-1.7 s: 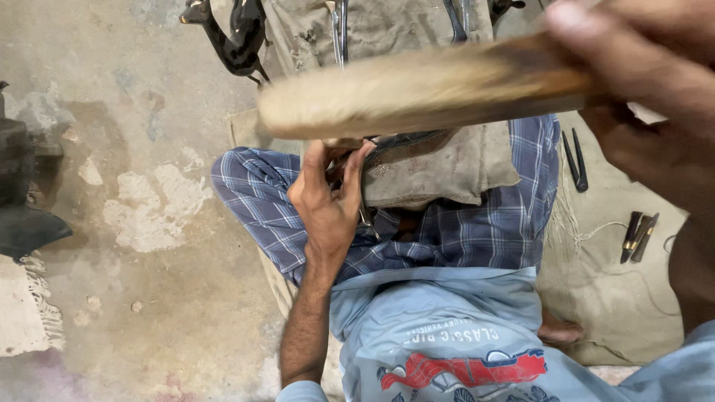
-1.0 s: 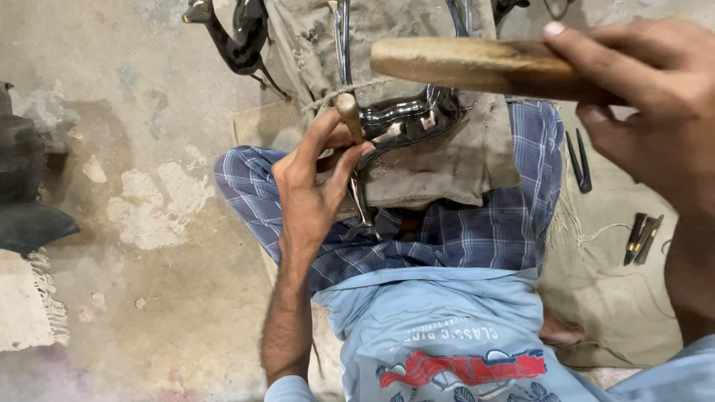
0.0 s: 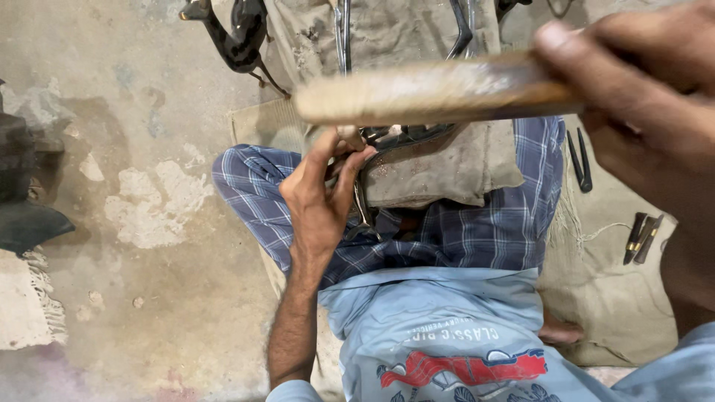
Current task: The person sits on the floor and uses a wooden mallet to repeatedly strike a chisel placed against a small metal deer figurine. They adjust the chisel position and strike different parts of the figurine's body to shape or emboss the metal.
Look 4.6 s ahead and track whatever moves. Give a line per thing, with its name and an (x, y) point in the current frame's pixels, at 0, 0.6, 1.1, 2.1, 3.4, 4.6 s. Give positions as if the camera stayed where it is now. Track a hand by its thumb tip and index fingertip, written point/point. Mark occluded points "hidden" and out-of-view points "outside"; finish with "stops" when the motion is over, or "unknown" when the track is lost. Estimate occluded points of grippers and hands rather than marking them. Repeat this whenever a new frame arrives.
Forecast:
wooden mallet stick: (503, 87) (513, 94) (502, 88) (527, 69) (507, 66) (510, 68)
wooden-handled chisel: (353, 138) (354, 143) (354, 140) (357, 130) (354, 124) (355, 123)
left hand: (362, 153)/(340, 127) (363, 153)/(341, 121) (362, 153)/(342, 126) (363, 150)/(341, 116) (357, 151)/(336, 109) (358, 152)/(337, 106)
right hand: (590, 85)/(551, 46) (597, 84)/(558, 47) (589, 80)/(547, 41) (589, 82)/(540, 41) (573, 80)/(540, 21) (586, 67)/(536, 18)

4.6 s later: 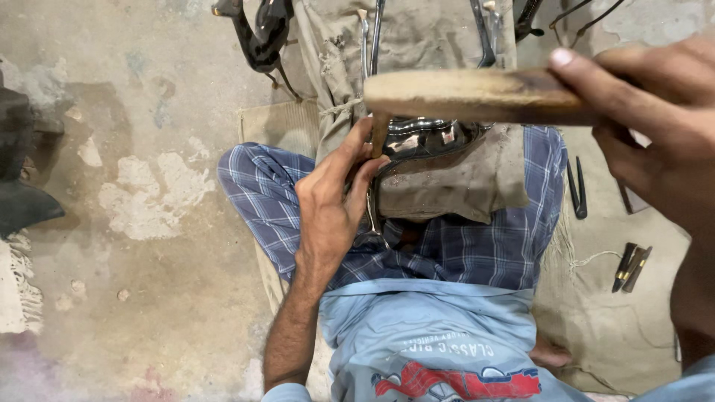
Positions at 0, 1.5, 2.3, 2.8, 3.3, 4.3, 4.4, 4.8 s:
wooden mallet stick: (536, 97) (545, 120) (545, 121) (638, 19) (441, 77) (453, 92) (464, 106) (471, 83)
wooden-handled chisel: (378, 135) (389, 145) (386, 156) (337, 153) (331, 159) (339, 156) stops
left hand: (377, 163)/(363, 117) (390, 160)/(381, 127) (381, 164)/(374, 137) (358, 171)/(326, 140) (355, 170)/(314, 145) (353, 173)/(326, 146) stops
right hand: (606, 104)/(570, 55) (609, 127)/(605, 73) (602, 135)/(591, 84) (502, 125)/(513, 82) (480, 83)/(437, 39) (517, 100)/(455, 55) (520, 108)/(461, 56) (521, 113)/(471, 59)

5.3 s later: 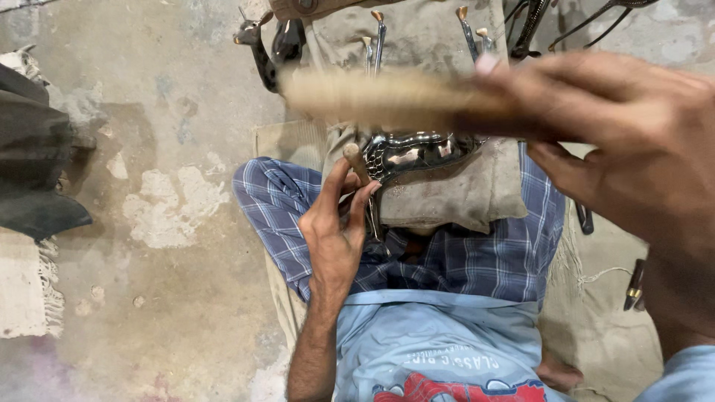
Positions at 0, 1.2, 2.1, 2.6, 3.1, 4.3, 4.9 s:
wooden mallet stick: (480, 106) (491, 101) (479, 128) (488, 122) (483, 142) (532, 24) (516, 70)
wooden-handled chisel: (357, 164) (359, 163) (360, 181) (357, 184) (362, 186) (391, 128) (387, 124)
left hand: (369, 191)/(348, 158) (368, 192)/(350, 155) (373, 200)/(346, 165) (370, 205)/(343, 171) (369, 207)/(347, 173) (388, 160)/(383, 112) (389, 160)/(379, 111)
right hand: (526, 138)/(476, 79) (534, 137)/(492, 81) (545, 143)/(499, 84) (552, 133)/(493, 84) (546, 151)/(493, 94) (536, 104)/(555, 48) (564, 99)/(532, 32)

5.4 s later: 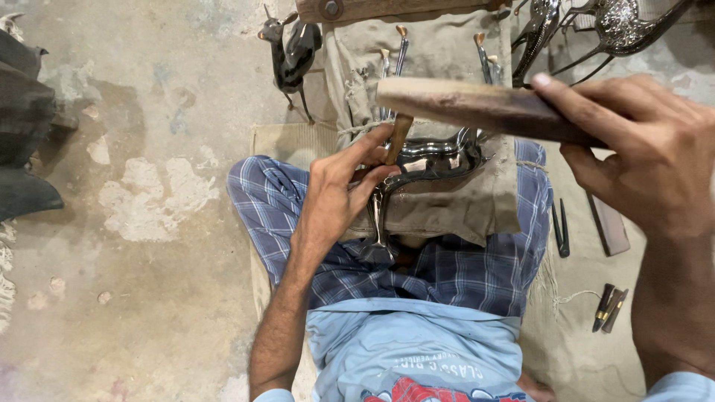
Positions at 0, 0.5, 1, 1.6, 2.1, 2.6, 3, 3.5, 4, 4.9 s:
wooden mallet stick: (514, 112) (537, 92) (573, 66) (545, 86) (531, 92) (533, 75) (518, 87) (524, 76) (511, 47) (510, 39)
wooden-handled chisel: (397, 140) (396, 137) (396, 140) (395, 140) (394, 140) (392, 140) (386, 138) (384, 138) (374, 137) (370, 135)
left hand: (392, 172)/(390, 124) (392, 171)/(389, 122) (391, 173)/(387, 126) (391, 175)/(387, 126) (391, 175)/(385, 127) (389, 175)/(384, 127) (388, 173)/(375, 126) (385, 172)/(374, 125) (382, 171)/(362, 124) (378, 170)/(361, 123)
right hand: (569, 135)/(559, 78) (565, 133)/(560, 71) (560, 122)/(573, 51) (573, 120)/(562, 68) (564, 116)/(551, 61) (562, 110)/(540, 50) (561, 105)/(535, 50) (562, 98)/(523, 30) (543, 83)/(509, 24) (544, 83)/(507, 13)

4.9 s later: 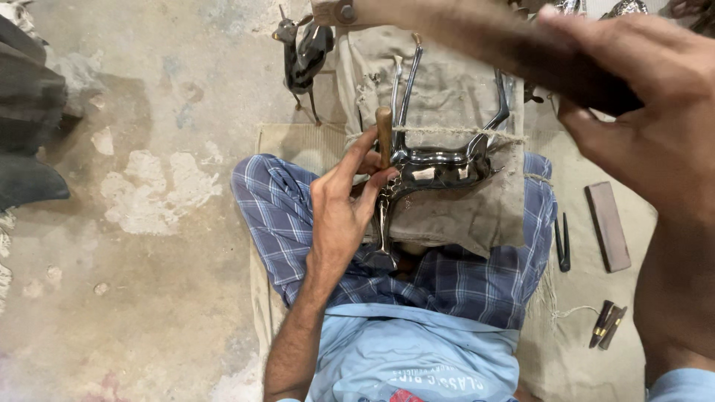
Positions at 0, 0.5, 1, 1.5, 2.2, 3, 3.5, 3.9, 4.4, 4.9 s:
wooden mallet stick: (536, 54) (522, 67) (512, 79) (508, 90) (520, 95) (470, 57) (439, 16) (439, 53) (439, 55) (424, 17)
wooden-handled chisel: (384, 138) (383, 139) (380, 140) (379, 139) (381, 139) (352, 138) stops
left hand: (389, 174)/(376, 126) (387, 173)/(375, 126) (388, 172)/(371, 126) (387, 173)/(372, 126) (383, 171)/(366, 127) (375, 165)/(346, 135) stops
right hand: (565, 99)/(537, 28) (566, 103)/(533, 36) (551, 104)/(526, 46) (556, 108)/(522, 53) (560, 113)/(528, 54) (515, 70)/(480, 34) (479, 36)/outside (484, 57)/(432, 8) (486, 50)/(454, 2) (460, 38)/outside

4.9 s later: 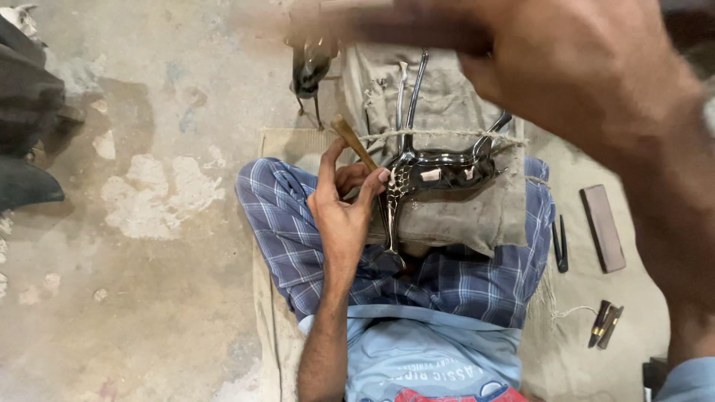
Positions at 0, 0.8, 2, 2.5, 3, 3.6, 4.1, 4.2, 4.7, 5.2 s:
wooden mallet stick: (430, 27) (432, 45) (459, 40) (469, 34) (478, 59) (466, 55) (455, 82) (448, 56) (457, 66) (522, 68)
wooden-handled chisel: (356, 145) (357, 143) (364, 145) (364, 146) (366, 146) (353, 160) (352, 157) (352, 156) (356, 158) (340, 151)
left hand: (381, 170)/(349, 139) (380, 171)/(349, 136) (383, 176)/(355, 137) (382, 177)/(356, 138) (384, 180)/(357, 139) (376, 182)/(344, 150) (378, 183)/(345, 149) (376, 183)/(345, 150) (377, 186)/(348, 151) (366, 173)/(334, 140)
right hand: (464, 47)/(454, 5) (469, 53)/(427, 11) (505, 73)/(460, 18) (506, 72)/(466, 20) (504, 76)/(464, 12) (495, 76)/(452, 21) (489, 72)/(438, 40) (495, 80)/(442, 32) (497, 91)/(447, 37) (546, 126)/(559, 60)

